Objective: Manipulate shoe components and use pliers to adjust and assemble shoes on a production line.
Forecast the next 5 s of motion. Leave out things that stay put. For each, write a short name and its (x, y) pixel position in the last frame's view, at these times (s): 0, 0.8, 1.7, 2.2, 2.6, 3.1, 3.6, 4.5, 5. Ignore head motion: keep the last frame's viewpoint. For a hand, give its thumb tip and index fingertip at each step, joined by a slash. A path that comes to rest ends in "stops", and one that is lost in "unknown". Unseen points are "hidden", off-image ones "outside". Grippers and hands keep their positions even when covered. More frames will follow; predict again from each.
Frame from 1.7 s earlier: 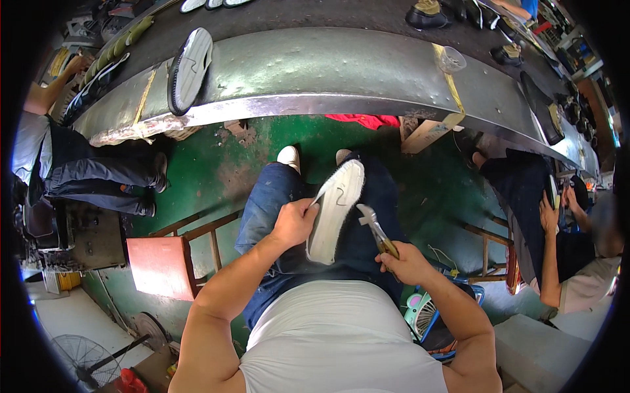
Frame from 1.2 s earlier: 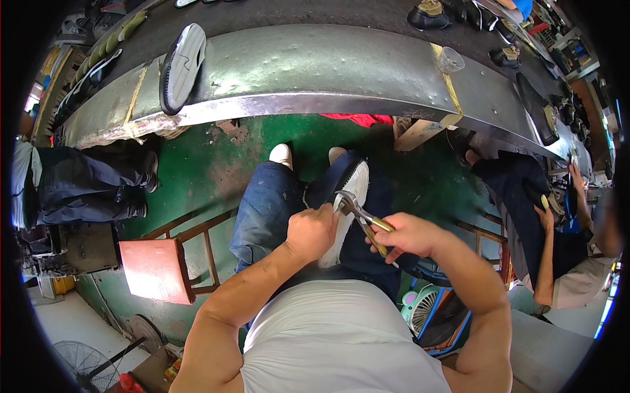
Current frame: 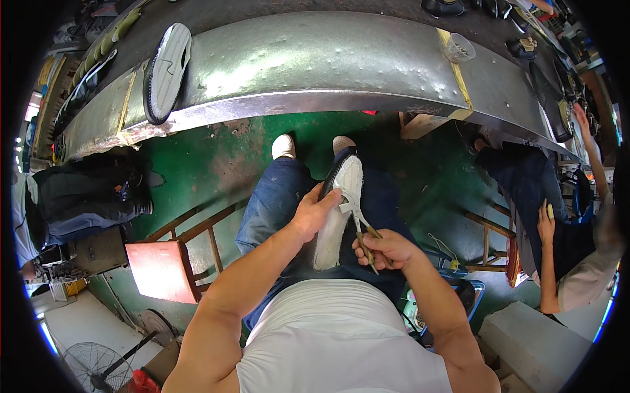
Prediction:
metal lasting pliers: (361, 226) (370, 230) (339, 237) (345, 238) (357, 247) (359, 263) (353, 234) (374, 221) (369, 219)
black shoe with white insole marked 2: (337, 208) (333, 214) (326, 211) (336, 210) (340, 215) (345, 209) (341, 205) outside outside
black shoe with white insole marked 2: (167, 73) (167, 73) (167, 73) (167, 73) (167, 73) (167, 73) (167, 73) (167, 73) (161, 90)
left hand: (340, 190)/(340, 183) (345, 194)/(344, 191) (328, 203)/(336, 184) (340, 204)/(334, 187) (341, 217)/(332, 188) (342, 226)/(321, 190) (337, 245)/(314, 199) (303, 4)/outside (178, 31)/(181, 37)
right hand: (364, 239)/(355, 245) (381, 250)/(381, 243) (345, 259)/(351, 252) (364, 252)/(367, 242) (372, 261)/(378, 256) (379, 272)/(384, 266) (361, 247)/(370, 248) (382, 230)/(368, 243) (378, 226)/(364, 241)

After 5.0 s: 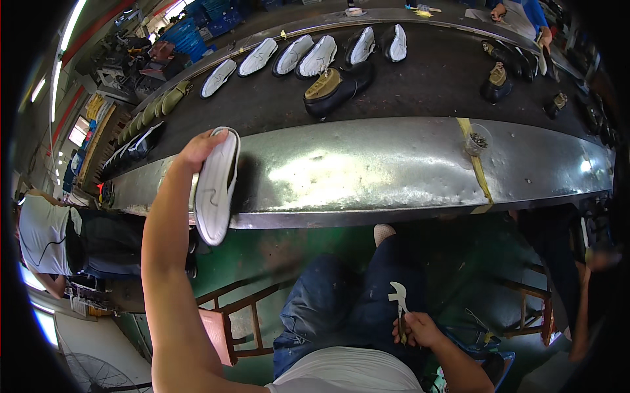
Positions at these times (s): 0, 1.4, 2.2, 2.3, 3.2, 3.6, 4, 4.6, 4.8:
metal lasting pliers: (401, 307) (363, 301) (382, 292) (379, 300) (385, 317) (374, 320) (391, 288) (391, 278) (390, 279)
black shoe with white insole marked 2: (216, 185) (338, 312) (347, 302) (356, 298) (384, 298) (377, 287) (378, 289) (378, 291) (375, 293)
left hand: (228, 133)/(230, 136) (326, 292)/(330, 270) (327, 306)/(327, 267) (334, 308)/(332, 276) (364, 324)/(368, 289) (348, 286)/(356, 281) (361, 295)/(360, 274) (373, 301)/(380, 277) (362, 306)/(357, 282)
right hand: (408, 312)/(396, 325) (371, 320)/(376, 308) (365, 318)/(381, 305) (364, 316)/(376, 308) (402, 332)/(403, 313) (379, 336)/(385, 327) (400, 308)/(404, 294) (400, 290)/(402, 281) (395, 294)/(402, 288)

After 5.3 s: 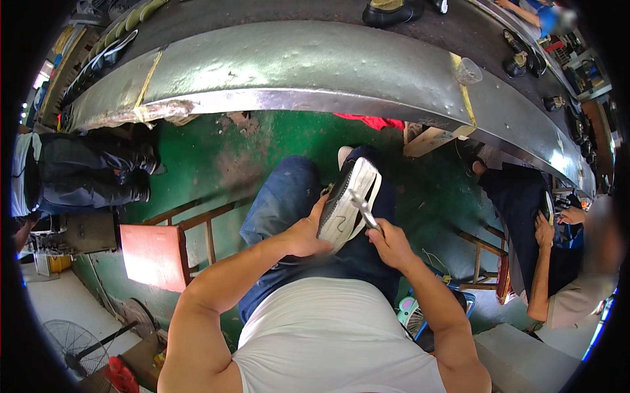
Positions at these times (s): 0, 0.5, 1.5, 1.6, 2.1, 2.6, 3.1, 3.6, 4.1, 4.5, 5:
metal lasting pliers: (365, 212) (400, 210) (354, 221) (356, 221) (383, 220) (385, 194) (372, 242) (356, 241) (352, 260) (355, 265) (373, 232)
left hand: (331, 241)/(326, 199) (384, 164)/(366, 145) (343, 193)/(342, 185) (347, 192)/(343, 184) (364, 201)/(352, 189) (360, 202)/(346, 190) (362, 200)/(351, 190) (356, 198)/(345, 190) (354, 222)/(343, 188) (339, 240)/(329, 197) (338, 246)/(323, 201)
right hand: (366, 233)/(371, 228) (388, 232)/(386, 224) (351, 241)/(356, 243) (352, 241)/(351, 241) (394, 239)/(383, 238) (389, 206)/(380, 217) (383, 258)/(381, 240) (363, 256)/(369, 248) (372, 276)/(375, 265) (374, 276)/(375, 270) (377, 260)/(380, 256)

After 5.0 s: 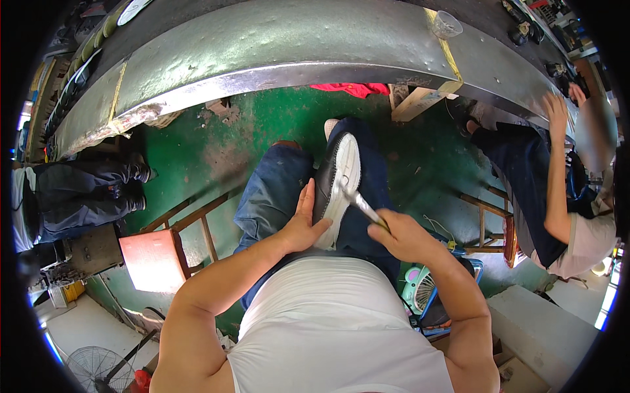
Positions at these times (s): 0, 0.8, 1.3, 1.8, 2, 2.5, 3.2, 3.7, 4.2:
metal lasting pliers: (362, 205) (380, 188) (377, 173) (380, 171) (381, 170) (383, 169) (366, 172) (369, 176) (388, 187)
black shoe with white insole marked 2: (337, 190) (228, 50) outside outside stops
black shoe with white insole marked 5: hidden outside outside outside outside outside (244, 87) (244, 76) (280, 42)
black shoe with white insole marked 5: hidden outside outside outside outside outside (218, 13) stops
left hand: (329, 224)/(307, 180) (218, 63)/(216, 62) (187, 13)/outside outside outside outside (141, 23)/(133, 34) (302, 2)/outside (330, 37)/outside
right hand: (369, 235)/(373, 230) (386, 195)/(373, 208) (384, 175)/(370, 191) (383, 168)/(371, 178) (386, 155)/(376, 169) (390, 154)/(375, 169) (371, 162)/(357, 177) (375, 176)/(361, 191) (392, 189)/(378, 199)

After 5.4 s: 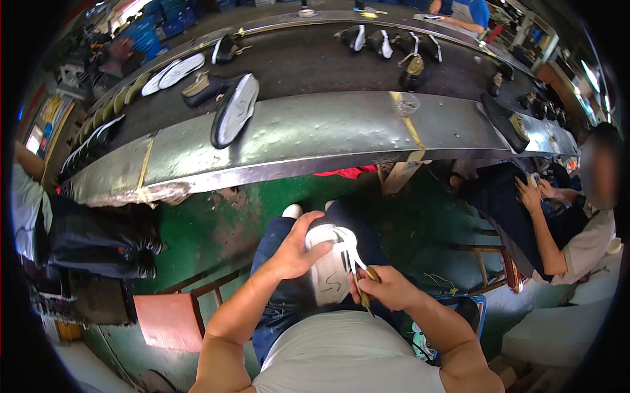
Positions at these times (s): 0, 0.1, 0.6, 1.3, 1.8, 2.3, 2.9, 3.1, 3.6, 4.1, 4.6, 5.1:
metal lasting pliers: (356, 265) (363, 265) (368, 258) (370, 254) (365, 246) (355, 241) (359, 244) (356, 242) (363, 248) (366, 227) (363, 250) (370, 275)
black shoe with white insole marked 5: (329, 261) (328, 261) (338, 258) (339, 261) (337, 261) (333, 262) (335, 265) (334, 263) (335, 265) (336, 258) (331, 267) (347, 261)
left hand: (329, 247)/(324, 216) (328, 248)/(326, 216) (335, 247)/(341, 211) (339, 236)/(340, 213) (337, 231)/(333, 210) (325, 231)/(331, 211) (338, 231)/(336, 209) (333, 227)/(335, 208) (334, 226)/(336, 212) (332, 233)/(339, 209) (320, 272)/(318, 246) (338, 289)/(321, 250)
right hand: (362, 282)/(351, 280) (374, 277)/(357, 282) (369, 278)/(363, 277) (373, 276)/(370, 267) (368, 270)/(362, 268) (358, 258)/(360, 249) (364, 262)/(366, 250) (358, 260)/(360, 249) (374, 266)/(379, 263) (350, 250)/(367, 245) (355, 270)/(363, 261) (384, 287)/(379, 269)

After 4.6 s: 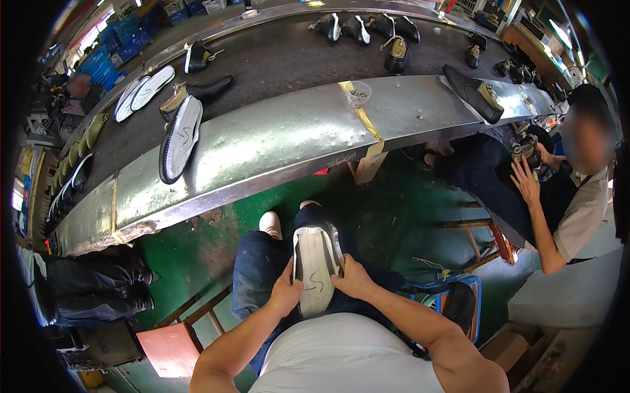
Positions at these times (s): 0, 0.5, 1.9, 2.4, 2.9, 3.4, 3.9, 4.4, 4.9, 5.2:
metal lasting pliers: (338, 253) (347, 279) (344, 230) (358, 257) (362, 257) (335, 265) (324, 267) (328, 266) (344, 242) (323, 240)
black shoe with white insole marked 5: (315, 269) (322, 263) (320, 261) (316, 256) (311, 272) (315, 267) (311, 266) (313, 264) stops
left hand: (299, 281)/(292, 256) (318, 297)/(295, 260) (320, 276)/(320, 252) (305, 296)/(290, 259) (324, 240)/(314, 230) (303, 268)/(303, 270) (293, 253)/(304, 245) (308, 249)/(305, 241) (315, 246)/(313, 244) (317, 248)/(311, 243)
right hand: (332, 275)/(340, 263) (364, 290)/(355, 272) (349, 257)/(353, 255) (356, 279)/(353, 272) (364, 278)/(360, 268) (348, 281)/(343, 267) (330, 280)/(338, 279) (327, 283)/(327, 287) (348, 249)/(348, 257) (332, 251)/(342, 256)

